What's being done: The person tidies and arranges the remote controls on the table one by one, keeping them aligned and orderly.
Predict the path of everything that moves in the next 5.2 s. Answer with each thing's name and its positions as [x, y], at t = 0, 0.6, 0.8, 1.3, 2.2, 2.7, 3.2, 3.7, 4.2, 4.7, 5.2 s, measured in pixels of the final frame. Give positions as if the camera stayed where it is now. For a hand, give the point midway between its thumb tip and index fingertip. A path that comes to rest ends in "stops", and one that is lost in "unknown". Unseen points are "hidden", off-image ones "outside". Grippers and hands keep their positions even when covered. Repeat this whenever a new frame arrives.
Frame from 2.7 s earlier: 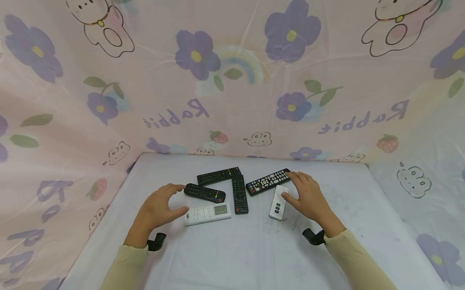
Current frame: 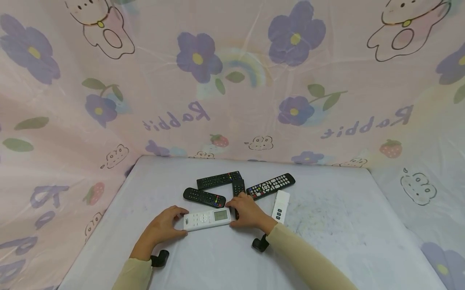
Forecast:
white remote with display: [207, 219] [208, 222] [208, 221] [209, 219] [199, 225] [194, 228] stops
left hand: [189, 225] [190, 230] [190, 230] [193, 232] [184, 241] [181, 246] [179, 249] [181, 250] [182, 250] [182, 250] [177, 238]
right hand: [229, 217] [229, 218] [230, 216] [231, 210] [219, 209] [208, 211] [204, 213] [204, 213] [203, 212] [202, 213] [205, 209]

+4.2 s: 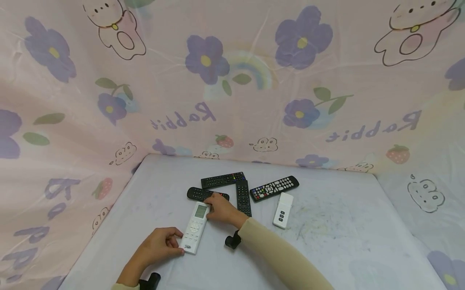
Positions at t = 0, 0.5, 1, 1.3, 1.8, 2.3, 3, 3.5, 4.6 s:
left hand: [185, 247] [185, 248] [181, 235] [182, 216] [186, 198] [190, 195] [193, 195] [193, 196] [195, 204]
right hand: [207, 211] [206, 212] [209, 208] [218, 202] [226, 200] [225, 200] [224, 201] [224, 202] [231, 200]

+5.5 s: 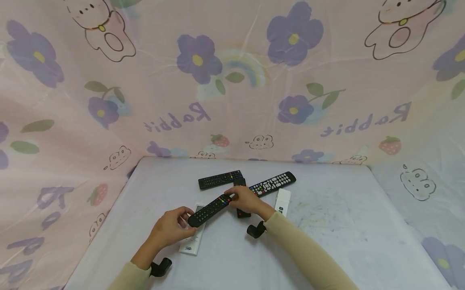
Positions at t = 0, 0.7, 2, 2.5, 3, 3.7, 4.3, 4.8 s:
rounded black remote: [210, 210] [210, 223] [212, 230] [211, 230] [210, 231] stops
left hand: [196, 225] [205, 243] [207, 252] [208, 254] [208, 254] [198, 236] [191, 204] [196, 186]
right hand: [228, 201] [222, 206] [219, 210] [219, 211] [218, 211] [225, 197] [243, 172] [244, 171]

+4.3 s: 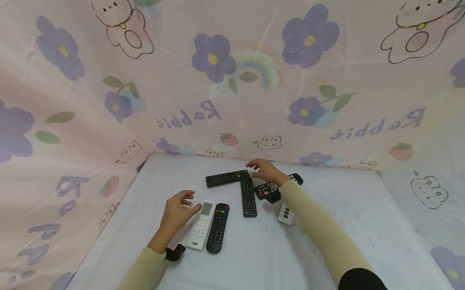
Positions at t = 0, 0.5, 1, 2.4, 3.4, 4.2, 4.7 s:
long rectangular black remote: [227, 178] [227, 178] [227, 178] [231, 172] [231, 188] [232, 203] [233, 214]
left hand: [199, 200] [204, 184] [208, 182] [215, 181] [223, 204] [228, 225] [231, 236]
right hand: [251, 171] [252, 171] [249, 173] [253, 167] [247, 171] [240, 181] [237, 192]

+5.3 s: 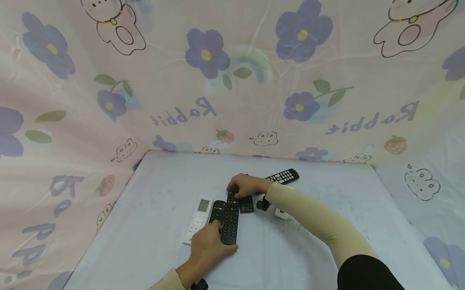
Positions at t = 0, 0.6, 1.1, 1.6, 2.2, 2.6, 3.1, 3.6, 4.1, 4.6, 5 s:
short rectangular black remote: [246, 203] [246, 203] [246, 203] [246, 203] [246, 203] [246, 203] [246, 203] [246, 203] [249, 189] [247, 192] [247, 192]
left hand: [231, 241] [232, 245] [232, 240] [229, 241] [217, 226] [216, 223] [227, 214] [247, 207] [251, 200] [263, 209] [259, 207]
right hand: [233, 195] [231, 198] [231, 197] [230, 198] [228, 200] [226, 214] [237, 190] [243, 179] stops

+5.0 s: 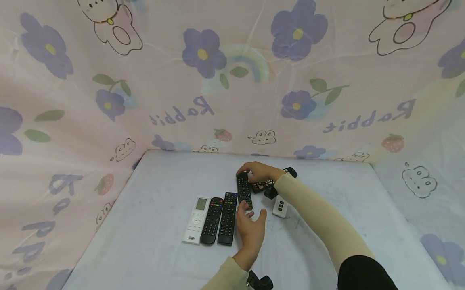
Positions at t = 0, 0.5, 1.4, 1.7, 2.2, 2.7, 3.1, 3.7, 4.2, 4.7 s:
short rectangular black remote: [244, 191] [244, 191] [245, 192] [245, 192] [245, 191] [244, 191] [245, 188] [246, 187] [250, 187] [251, 182]
left hand: [257, 205] [237, 169] [239, 172] [242, 175] [243, 179] [243, 178] [244, 176] [240, 177] stops
right hand: [245, 178] [250, 181] [250, 207] [248, 206] [247, 206] [247, 205] [249, 202] [258, 199] [267, 198] [274, 189]

